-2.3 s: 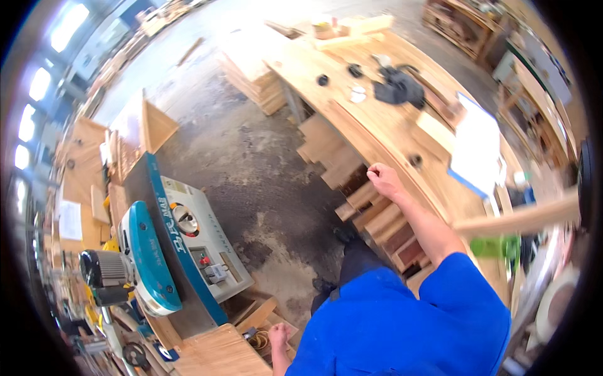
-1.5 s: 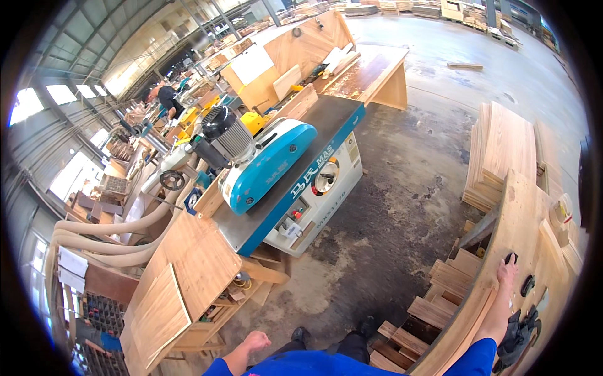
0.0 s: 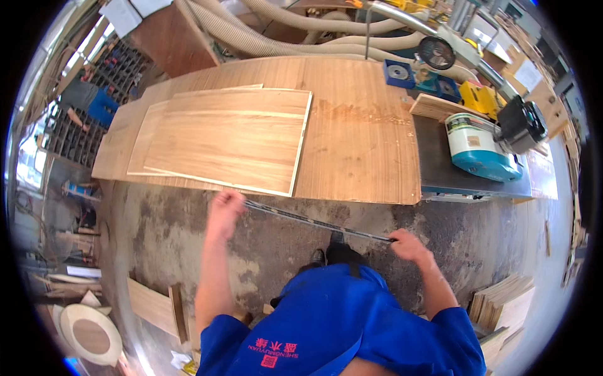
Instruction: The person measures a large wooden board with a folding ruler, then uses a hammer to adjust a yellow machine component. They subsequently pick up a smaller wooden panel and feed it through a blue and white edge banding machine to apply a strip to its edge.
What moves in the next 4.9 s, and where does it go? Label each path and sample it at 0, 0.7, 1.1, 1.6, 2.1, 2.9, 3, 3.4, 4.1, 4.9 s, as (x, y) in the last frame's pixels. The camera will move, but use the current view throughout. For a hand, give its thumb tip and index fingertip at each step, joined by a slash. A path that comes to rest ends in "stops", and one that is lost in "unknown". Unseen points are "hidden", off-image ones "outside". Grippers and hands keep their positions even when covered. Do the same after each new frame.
black tape measure: (396, 241) (367, 155) (325, 123) (305, 104) (296, 99) (333, 102) (330, 103) (319, 93) stops
left hand: (242, 196)/(240, 197) (207, 152)/(200, 152) (203, 128)/(189, 128) (204, 129)/(190, 130) (204, 130)/(189, 130) (203, 132)/(188, 131) (202, 136)/(188, 135) (195, 134)/(181, 134) (193, 134)/(180, 133) unknown
right hand: (394, 243)/(390, 236) (371, 158)/(374, 161) (329, 125)/(335, 129) (306, 106)/(312, 109) (299, 102)/(304, 105) (331, 105)/(336, 107) (329, 106)/(337, 109) (322, 103)/(326, 104) stops

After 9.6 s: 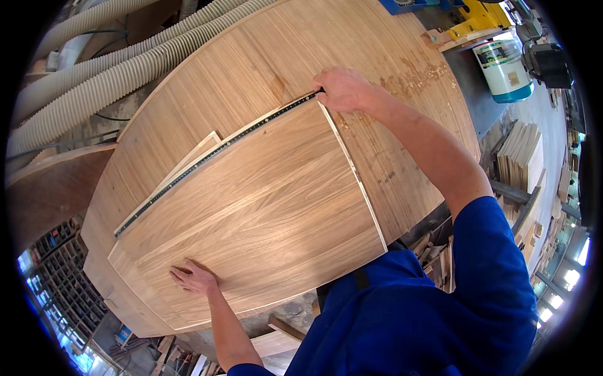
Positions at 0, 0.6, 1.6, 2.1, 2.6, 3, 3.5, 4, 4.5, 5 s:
black tape measure: (321, 89) (322, 89) (323, 102) (389, 219) (380, 261) (367, 241) (372, 233) (373, 230) (373, 229) (385, 254)
right hand: (322, 95)/(322, 90) (322, 94)/(323, 88) (325, 107)/(323, 100) (381, 221)/(384, 221) (376, 261)/(377, 263) (366, 243)/(366, 247) (370, 234)/(371, 239) (371, 233)/(371, 237) (371, 232)/(371, 234) (381, 255)/(382, 254)

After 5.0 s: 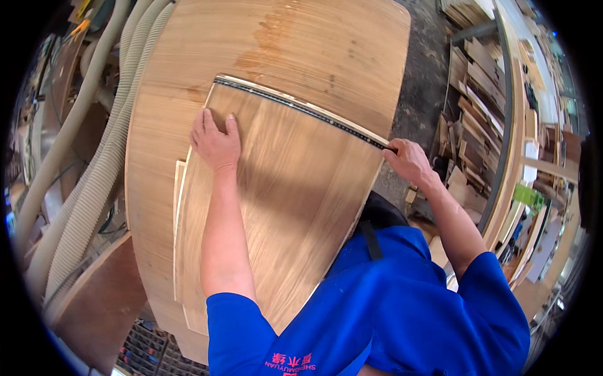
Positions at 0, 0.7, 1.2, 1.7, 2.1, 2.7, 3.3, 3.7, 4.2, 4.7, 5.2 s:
black tape measure: (393, 149) (391, 151) (391, 151) (390, 151) (390, 151) (390, 151) (390, 151) (390, 151) (389, 152) (389, 152) (322, 203)
right hand: (388, 153)/(392, 152) (389, 152)/(390, 152) (387, 153)/(390, 151) (387, 152)/(390, 151) (387, 151)/(390, 151) (387, 152)/(390, 150) (388, 152)/(390, 151) (388, 153)/(390, 151) (387, 153)/(389, 151) (387, 154)/(391, 157) (310, 195)/(309, 193)

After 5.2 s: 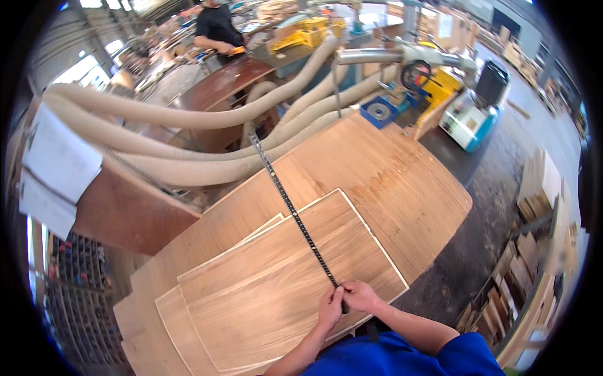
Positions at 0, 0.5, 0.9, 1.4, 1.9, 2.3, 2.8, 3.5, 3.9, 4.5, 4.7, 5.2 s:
black tape measure: (343, 301) (286, 350) outside outside outside outside outside (232, 372) (232, 372) outside (231, 375) (298, 358)
left hand: (339, 288)/(342, 282) (286, 344)/(293, 347) outside outside outside outside (234, 373)/outside (230, 368)/(236, 373) (231, 369)/(235, 373) (230, 370)/(234, 375) (230, 368)/(236, 373) (283, 347)/(283, 345)
right hand: (340, 289)/(340, 289) (279, 323)/(280, 322) (283, 304)/(271, 293) (284, 305)/(273, 293) (283, 306)/(272, 295) (285, 304)/(274, 293) (285, 299)/(271, 290) (284, 298)/(271, 288) unknown

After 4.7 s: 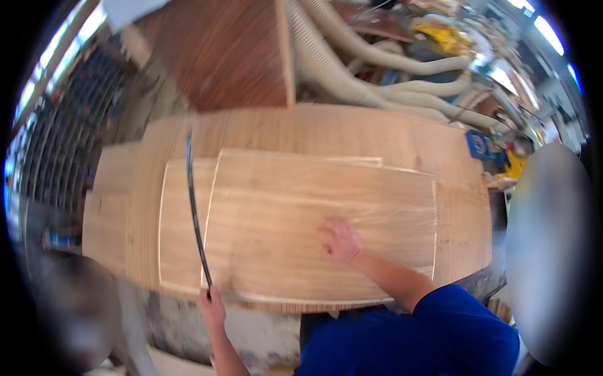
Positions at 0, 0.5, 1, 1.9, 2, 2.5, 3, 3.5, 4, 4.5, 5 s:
black tape measure: (209, 295) (301, 309) (436, 305) (466, 351) (469, 358) outside hidden hidden hidden hidden hidden
left hand: (214, 288)/(215, 295) (297, 291)/(295, 288) (443, 289)/(440, 297) (483, 278)/(483, 282) (484, 281)/(484, 286) (501, 283)/(500, 282) (526, 249)/(527, 245) (531, 186)/(533, 177) (526, 186)/(526, 180) (520, 185)/(520, 182) (522, 184)/(521, 182)
right hand: (323, 247)/(320, 230) (334, 297)/(330, 269) (438, 315)/(439, 298) (470, 346)/(463, 352) (472, 353)/(467, 359) outside (484, 363)/(481, 365) (524, 299)/(523, 299) (542, 187)/(541, 185) (527, 165)/(525, 161) (522, 162)/(521, 161)

